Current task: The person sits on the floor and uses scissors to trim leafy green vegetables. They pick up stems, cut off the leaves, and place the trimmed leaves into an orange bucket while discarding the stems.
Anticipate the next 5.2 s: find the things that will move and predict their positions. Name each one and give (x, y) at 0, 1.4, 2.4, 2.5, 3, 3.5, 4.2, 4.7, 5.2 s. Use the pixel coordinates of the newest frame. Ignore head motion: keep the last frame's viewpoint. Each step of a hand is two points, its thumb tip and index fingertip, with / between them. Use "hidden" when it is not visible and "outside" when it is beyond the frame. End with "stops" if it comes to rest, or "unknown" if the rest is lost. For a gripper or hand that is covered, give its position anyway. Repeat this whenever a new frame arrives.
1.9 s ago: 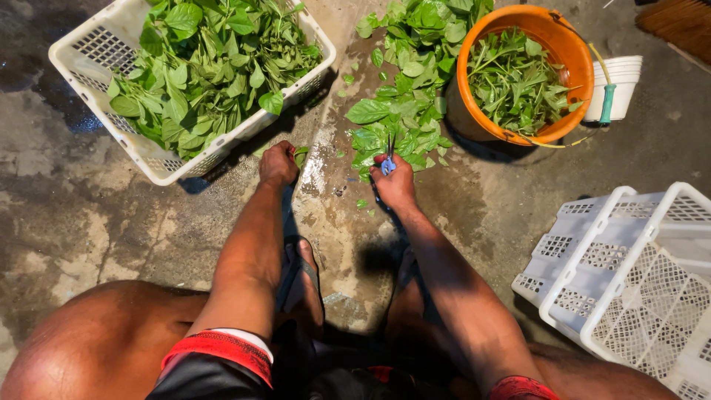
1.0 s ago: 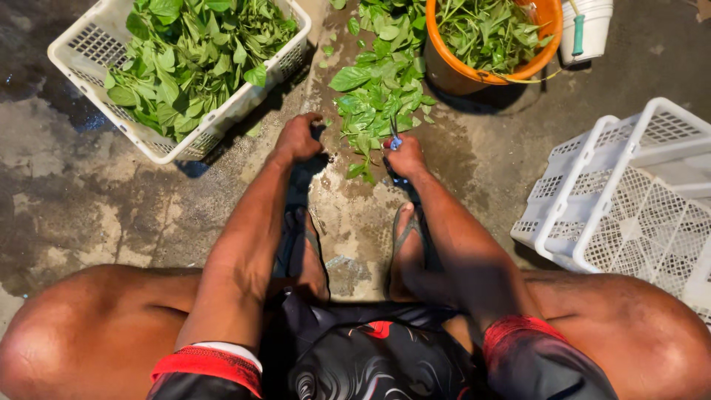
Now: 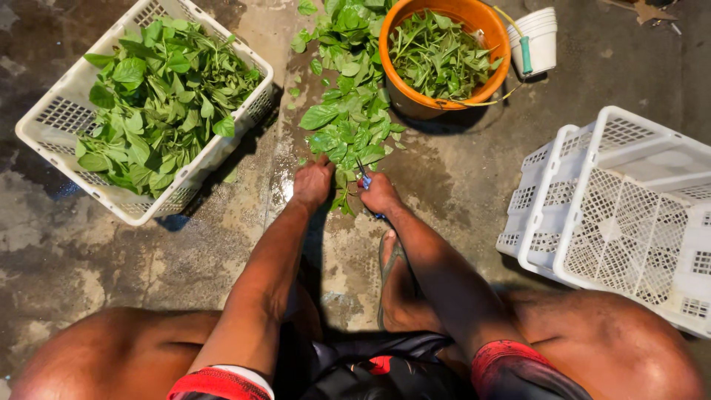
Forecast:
blue-handled scissors: (366, 181) (349, 145) (363, 148) (368, 133) (433, 92) (400, 119) (379, 157) (371, 159) (373, 152)
leafy green sprig: (342, 176) (324, 140) (332, 142) (337, 139) (436, 69) hidden hidden hidden hidden
small leafy green stem: (341, 203) (341, 203) (341, 203) (341, 203) (339, 201) (339, 201) (350, 174) (349, 174) (343, 167)
left hand: (326, 178)/(328, 172) (304, 117)/(308, 122) (307, 119)/(310, 125) (317, 121)/(320, 125) (346, 179)/(339, 177) (333, 200)/(329, 189) (349, 177)/(348, 160) (351, 172)/(345, 157) (335, 154)/(335, 157)
right hand: (359, 190)/(361, 185) (342, 162)/(343, 145) (346, 159)/(350, 147) (345, 147)/(350, 131) (411, 80)/(414, 79) (378, 117)/(393, 105) (365, 164)/(365, 161) (353, 162)/(356, 168) (361, 157)/(359, 159)

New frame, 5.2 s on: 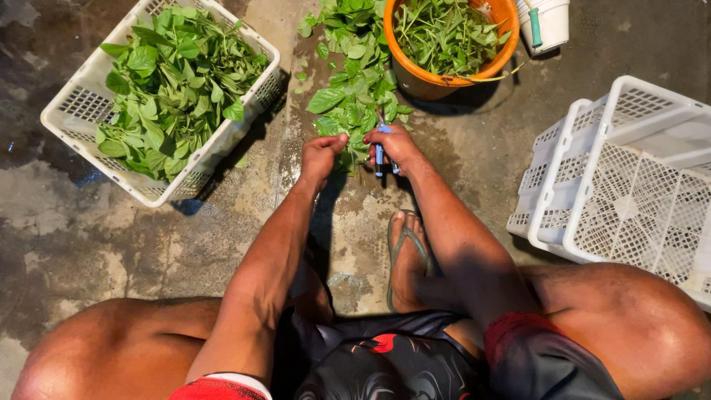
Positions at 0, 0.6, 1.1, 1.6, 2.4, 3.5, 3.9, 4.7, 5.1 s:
blue-handled scissors: (381, 133) (360, 150) (356, 146) (365, 144) (363, 143) (441, 76) (384, 134) (387, 130) (378, 132)
small leafy green stem: (352, 149) (340, 139) (343, 144) (346, 143) (343, 143) (413, 55) hidden hidden hidden
leafy green sprig: hidden hidden hidden hidden hidden (346, 161) (351, 154) (358, 140) (355, 138)
left hand: (344, 136)/(344, 140) (317, 118)/(326, 127) (321, 121)/(330, 129) (317, 121)/(323, 134) (319, 128)/(322, 140) (345, 159)/(332, 162) (343, 154)/(340, 151) (351, 137)/(348, 127) (353, 144)/(348, 115)
right hand: (369, 138)/(367, 141) (352, 164)/(354, 147) (345, 162)/(351, 146) (364, 156)/(363, 143) (361, 159)/(360, 136) (417, 74)/(420, 69) (370, 140)/(370, 135) (372, 129)/(374, 129) (362, 137)/(364, 135)

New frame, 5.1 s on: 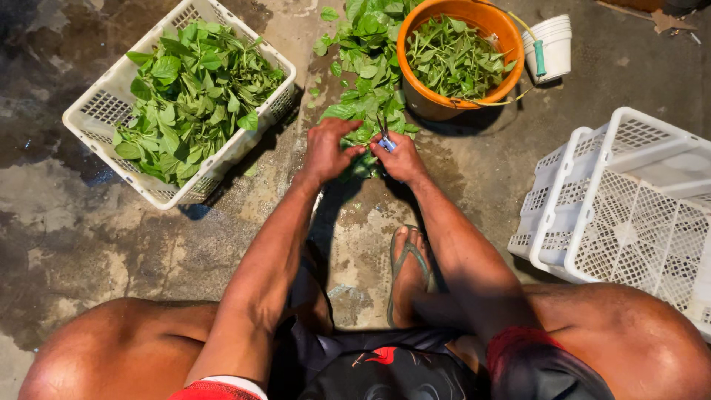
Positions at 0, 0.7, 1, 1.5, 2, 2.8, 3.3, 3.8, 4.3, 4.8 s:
blue-handled scissors: (387, 142) (367, 163) (368, 162) (369, 159) (367, 162) (373, 159) (366, 161) (359, 151) (365, 145) (363, 146)
leafy green sprig: (364, 147) (350, 146) (351, 147) (352, 147) (347, 145) (352, 141) (346, 137) (346, 135) (350, 142) (351, 143)
left hand: (363, 152)/(360, 124) (351, 137)/(346, 130) (353, 138)/(348, 131) (353, 141)/(348, 135) (340, 133)/(346, 130) (344, 138)/(351, 126) (326, 127)/(331, 125) (327, 130)/(334, 124) (329, 132)/(337, 131) (329, 131)/(339, 134)
right hand: (371, 146)/(373, 145) (359, 150)/(357, 166) (361, 149)/(358, 165) (360, 148)/(363, 164) (358, 152)/(359, 167) (362, 145)/(363, 161) (359, 173)/(358, 164) (350, 165)/(358, 152) (357, 159)/(366, 148) (360, 159)/(365, 150)

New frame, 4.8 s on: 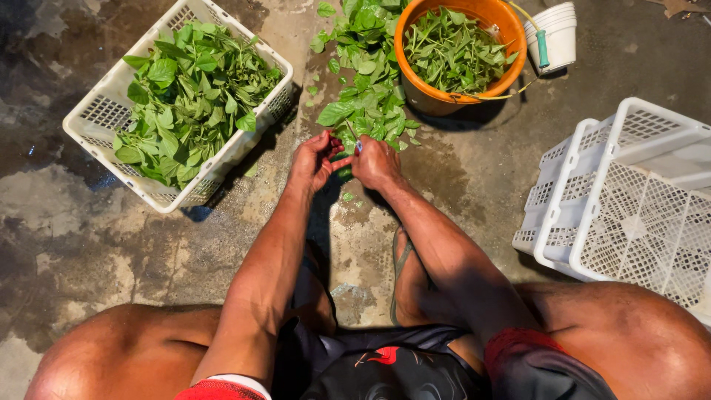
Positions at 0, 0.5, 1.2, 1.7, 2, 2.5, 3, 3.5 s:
blue-handled scissors: (359, 146) (360, 147) (417, 97) (439, 92) (446, 68) (459, 25) (446, 49) hidden
leafy green sprig: (347, 142) (348, 145) (410, 98) hidden hidden hidden hidden hidden
bunch of trimmed greens: (454, 52) (454, 52) (454, 52) (454, 52) (454, 52) (431, 41) (437, 44) (436, 51)
left hand: (324, 131)/(334, 133) (327, 134)/(335, 140) (346, 136)/(353, 143) (355, 138)/(353, 132) (362, 144)/(356, 130) (405, 67)/(400, 30) (432, 68)/(431, 29) (417, 88)/(417, 84)
right hand: (356, 159)/(361, 150) (365, 156)/(364, 138) (398, 103)/(400, 99) (425, 90)/(432, 80) (385, 173)/(405, 153) (445, 35)/(467, 7) (440, 61)/(445, 31) (435, 75)/(444, 73)

